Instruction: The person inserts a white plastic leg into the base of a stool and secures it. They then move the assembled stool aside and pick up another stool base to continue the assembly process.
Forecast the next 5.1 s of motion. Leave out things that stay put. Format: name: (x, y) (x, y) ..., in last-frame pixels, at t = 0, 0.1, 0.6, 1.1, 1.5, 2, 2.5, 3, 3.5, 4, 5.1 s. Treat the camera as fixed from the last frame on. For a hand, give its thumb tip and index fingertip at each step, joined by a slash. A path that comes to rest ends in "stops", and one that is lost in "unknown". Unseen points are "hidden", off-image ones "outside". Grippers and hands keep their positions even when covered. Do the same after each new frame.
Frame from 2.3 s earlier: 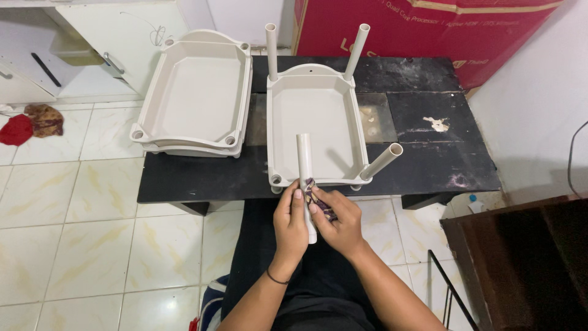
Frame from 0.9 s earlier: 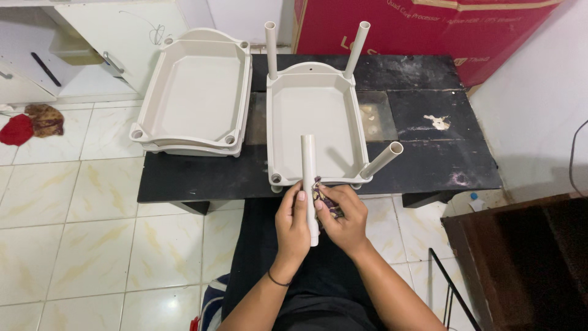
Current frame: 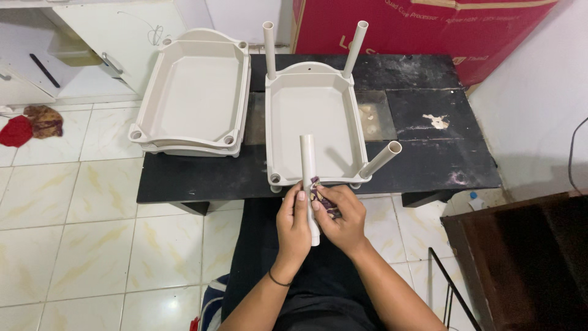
right hand: (315, 201)/(321, 188) (312, 206)/(317, 192) (310, 210)/(315, 196) (312, 208)/(315, 195) (310, 209)/(314, 197) (309, 211)/(314, 198) (310, 208)/(315, 196) (311, 205)/(316, 193) (311, 205)/(316, 193) (309, 209)/(314, 198) (314, 199)/(318, 187)

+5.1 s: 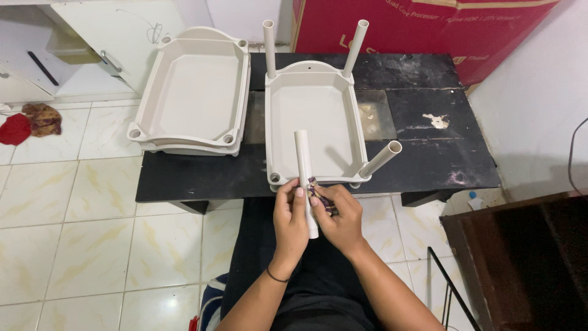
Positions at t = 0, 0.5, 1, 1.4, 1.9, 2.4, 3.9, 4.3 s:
patterned purple cloth: (321, 196) (321, 198) (318, 201) (320, 202) (321, 204) (317, 210) (321, 199) (320, 201)
right hand: (314, 198)/(318, 187) (314, 199)/(318, 188) (312, 205)/(316, 194) (313, 204)/(320, 196) (312, 202)/(320, 195) (308, 209)/(317, 201) (315, 196)/(321, 187) (314, 199)/(320, 187)

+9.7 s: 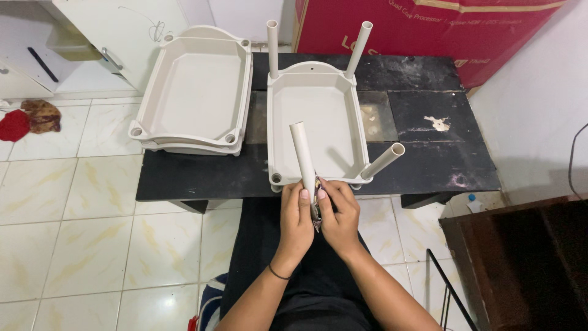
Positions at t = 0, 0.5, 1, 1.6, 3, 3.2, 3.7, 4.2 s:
white plastic tube leg: (306, 173) (300, 171) (303, 173) (302, 176) (275, 154) (284, 160) (293, 158) (293, 161)
patterned purple cloth: (316, 206) (309, 204) (312, 204) (312, 203) (314, 189) (313, 199) (325, 185) (342, 184)
left hand: (305, 191)/(311, 179) (297, 188)/(307, 183) (298, 189)/(303, 176) (297, 188)/(309, 180) (279, 168)/(271, 155) (287, 173)/(281, 160) (296, 170)/(292, 158) (296, 172)/(291, 161)
right hand: (322, 192)/(320, 177) (312, 203)/(313, 187) (315, 200)/(316, 184) (317, 199)/(317, 183) (319, 182)/(317, 179) (322, 197)/(318, 194) (330, 182)/(328, 178) (336, 183)/(347, 184)

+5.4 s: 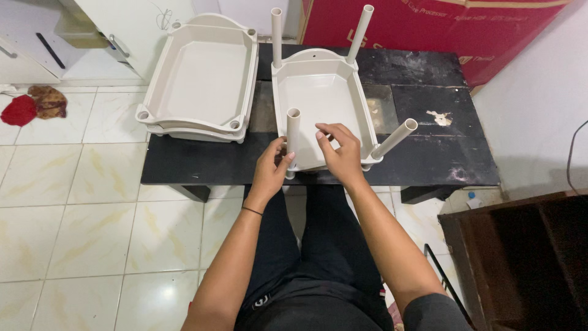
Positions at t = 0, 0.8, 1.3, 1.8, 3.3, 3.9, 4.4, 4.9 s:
white plastic tube leg: (292, 140) (296, 152) (297, 155) (296, 156) (294, 153) (296, 148) stops
left hand: (293, 154)/(287, 139) (297, 163)/(292, 152) (296, 164)/(293, 156) (275, 163)/(274, 153) (285, 153)/(287, 148) stops
right hand: (319, 134)/(317, 124) (290, 129)/(296, 140) (293, 130)/(297, 142) (291, 132)/(294, 142) (288, 129)/(293, 142) (289, 202)/(293, 193) outside unknown

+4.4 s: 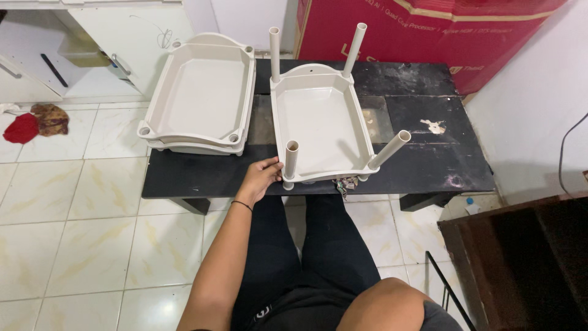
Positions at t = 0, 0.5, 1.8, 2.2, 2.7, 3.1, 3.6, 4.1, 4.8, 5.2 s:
white plastic tube leg: (291, 160) (291, 160) (296, 149) (294, 147) (296, 146) (294, 146) (291, 145) (318, 136) (368, 140) (379, 137)
white plastic base with legs: (320, 125) (322, 127) (328, 118) (326, 116) (326, 113) (324, 114) (323, 112) (354, 105) (395, 111) (400, 113)
left hand: (281, 164)/(282, 159) (281, 166)/(283, 160) (288, 153)/(288, 143) (288, 151)/(287, 144) (287, 150)/(289, 150) (287, 151)/(289, 151) (285, 149)/(290, 146) (310, 139)/(314, 137) (347, 154)/(348, 155) (303, 147)/(304, 142)

